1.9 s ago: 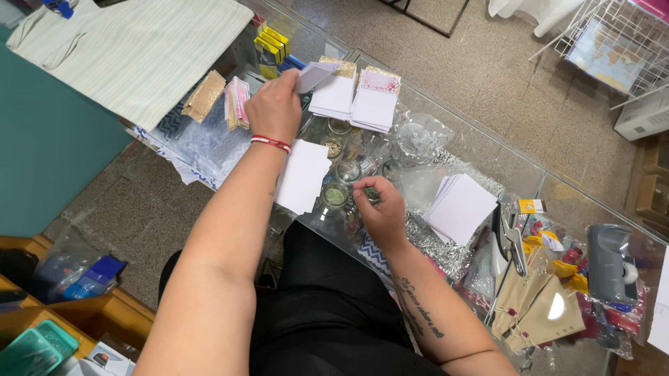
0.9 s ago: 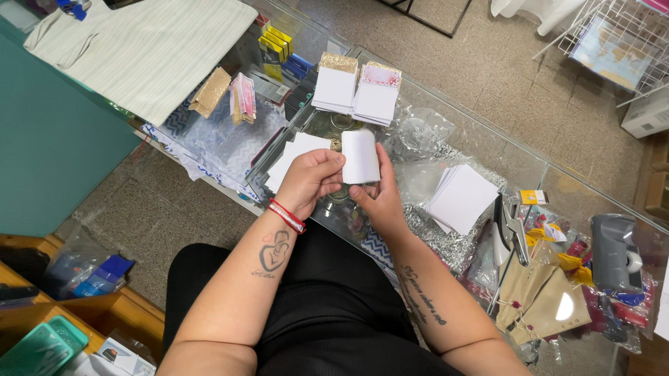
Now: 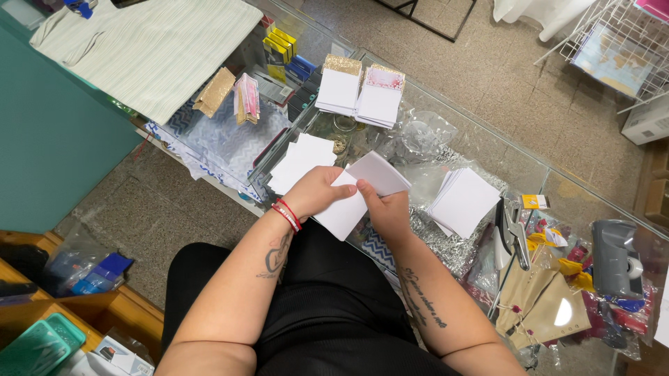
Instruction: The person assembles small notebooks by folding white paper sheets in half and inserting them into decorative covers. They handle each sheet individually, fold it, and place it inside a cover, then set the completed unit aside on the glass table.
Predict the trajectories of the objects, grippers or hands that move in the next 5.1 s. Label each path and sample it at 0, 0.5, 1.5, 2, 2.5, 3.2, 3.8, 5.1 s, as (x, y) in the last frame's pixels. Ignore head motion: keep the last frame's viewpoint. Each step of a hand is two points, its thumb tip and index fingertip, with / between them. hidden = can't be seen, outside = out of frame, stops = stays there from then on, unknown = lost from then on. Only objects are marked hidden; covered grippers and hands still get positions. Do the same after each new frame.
bundle of white notepad sheets: (363, 190) (377, 178) (382, 166) (389, 172) (398, 163) (386, 159) (395, 168) (390, 162)
left hand: (354, 190)/(355, 189) (359, 183)/(362, 176) (349, 165)/(350, 166) (352, 173)/(355, 173) (345, 162)/(351, 159) (348, 161)/(351, 160) (354, 178)/(356, 181) (347, 162)/(351, 165)
right hand: (359, 184)/(358, 173) (382, 170)/(382, 166) (365, 175)/(361, 175) (387, 163)/(394, 160) (402, 166)/(394, 166) (367, 183)/(365, 177) (386, 162)/(391, 164) (350, 172)/(355, 175)

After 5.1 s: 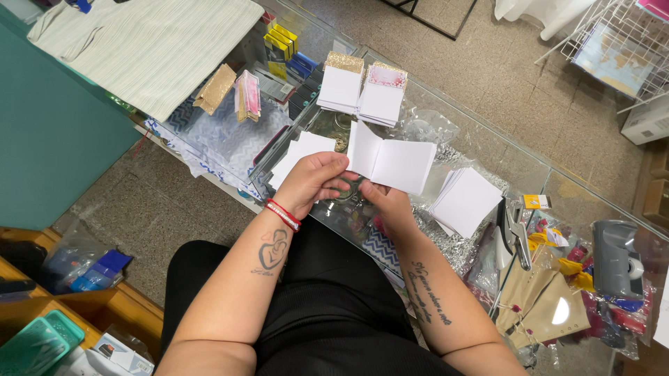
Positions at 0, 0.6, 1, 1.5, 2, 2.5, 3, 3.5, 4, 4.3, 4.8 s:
bundle of white notepad sheets: (391, 161) (394, 166) (376, 177) (375, 177) (365, 183) (375, 174) (384, 168) (380, 171) (377, 166) stops
left hand: (347, 160)/(351, 163) (340, 174)/(340, 177) (351, 171)/(346, 168) (349, 180)/(345, 184) (349, 183)/(341, 190) (352, 182)/(350, 186) (356, 183)/(355, 185) (344, 180)/(343, 166) (344, 154)/(350, 148) (344, 153)/(358, 149) (358, 176)/(348, 147)
right hand: (350, 170)/(355, 174) (389, 160)/(384, 175) (352, 172)/(375, 180) (358, 180)/(370, 170) (354, 184)/(360, 184) (361, 174)/(365, 174) (367, 171)/(373, 163) (373, 171)/(366, 190) (341, 195)/(348, 180) (364, 180)/(360, 172) (366, 178)/(359, 179)

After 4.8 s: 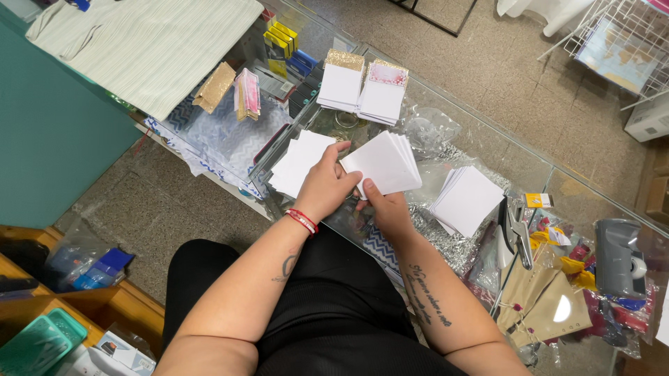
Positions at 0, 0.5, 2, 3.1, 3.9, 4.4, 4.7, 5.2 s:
bundle of white notepad sheets: (383, 164) (388, 161) (313, 162) (303, 155) stops
gold glitter cover strip: (356, 186) (352, 180) (375, 168) (354, 174) (357, 170) stops
left hand: (358, 175)/(349, 145) (353, 182)/(351, 149) (302, 163)/(297, 131) (358, 181)/(355, 175) (358, 173)/(358, 168) stops
right hand: (367, 177)/(360, 178) (373, 173)/(371, 176) (378, 172)/(383, 152) (370, 172)/(367, 176) (373, 168)/(367, 170) stops

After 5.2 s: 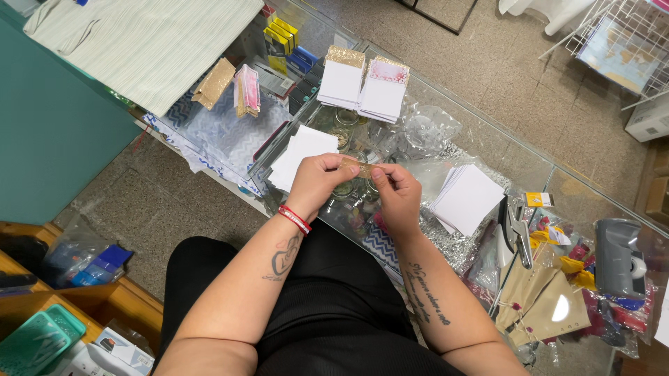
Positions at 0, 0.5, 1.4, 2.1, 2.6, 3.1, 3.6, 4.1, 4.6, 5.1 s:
left hand: (358, 170)/(358, 165) (359, 171)/(358, 168) (358, 171)/(357, 168) (360, 171)/(358, 166) (360, 170)/(359, 166) (357, 163)/(357, 166) (362, 170)/(359, 178) stops
right hand: (375, 167)/(370, 169) (376, 168)/(371, 168) (373, 168)/(369, 168) (373, 166)/(368, 167) (373, 165)/(368, 168) (378, 167)/(379, 156) (364, 172)/(368, 171) (367, 176)/(370, 181) stops

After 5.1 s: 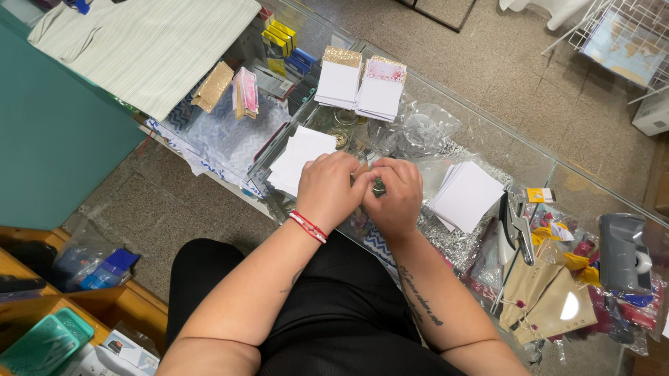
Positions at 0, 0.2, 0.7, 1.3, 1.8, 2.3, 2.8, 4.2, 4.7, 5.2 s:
gold glitter cover strip: (361, 172) (360, 171) (323, 146) (278, 116) (247, 89) (239, 83) (245, 93) stops
white notepad with gold glitter cover: (339, 76) (339, 76) (339, 76) (339, 76) (339, 76) (339, 76) (346, 72) (381, 135) (403, 148) (398, 148)
left hand: (367, 178)/(357, 179) (365, 178)/(358, 180) (362, 181)/(360, 180) (271, 112)/(251, 89) (243, 98)/(238, 81) (267, 97)/(266, 86) (340, 105)/(342, 93) (350, 141)/(357, 140) (351, 124)/(349, 125) (335, 99)/(331, 87)
right hand: (370, 177)/(370, 183) (371, 178)/(372, 182) (367, 177)/(370, 182) (374, 178)/(377, 177) (371, 177)/(371, 178) (368, 178)/(370, 179) (367, 181)/(368, 181) (396, 162)/(408, 144) (405, 157)/(404, 153) (404, 158)/(405, 153)

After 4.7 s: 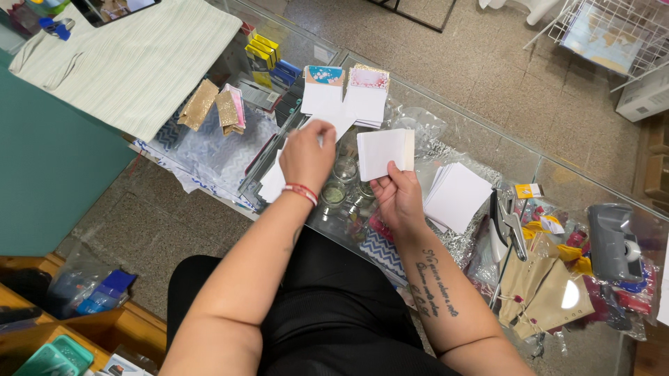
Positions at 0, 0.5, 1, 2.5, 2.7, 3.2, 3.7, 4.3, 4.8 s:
white notepad with gold glitter cover: (386, 154) (380, 154) (367, 159) (345, 163) (345, 163) (346, 163) (347, 167) (347, 174) (357, 164)
loose white paper sheet: (337, 118) (332, 113) (296, 168) (284, 159) stops
small white paper sheets: hidden hidden hidden hidden hidden hidden hidden (329, 146) (274, 161)
left hand: (333, 133)/(331, 133) (317, 109)/(312, 97) (281, 166)/(275, 148) (326, 166)/(332, 163) (326, 167)/(333, 164) (333, 166)/(335, 169) (328, 181)/(326, 163) (313, 160)/(317, 155) (297, 185)/(287, 180)
right hand: (390, 161)/(389, 157) (389, 162)/(390, 157) (384, 162)/(383, 157) (363, 178)/(368, 152) (360, 182)/(366, 154) (361, 182)/(362, 155) (358, 181)/(371, 151) (369, 173)/(376, 152) (381, 167)/(385, 154)

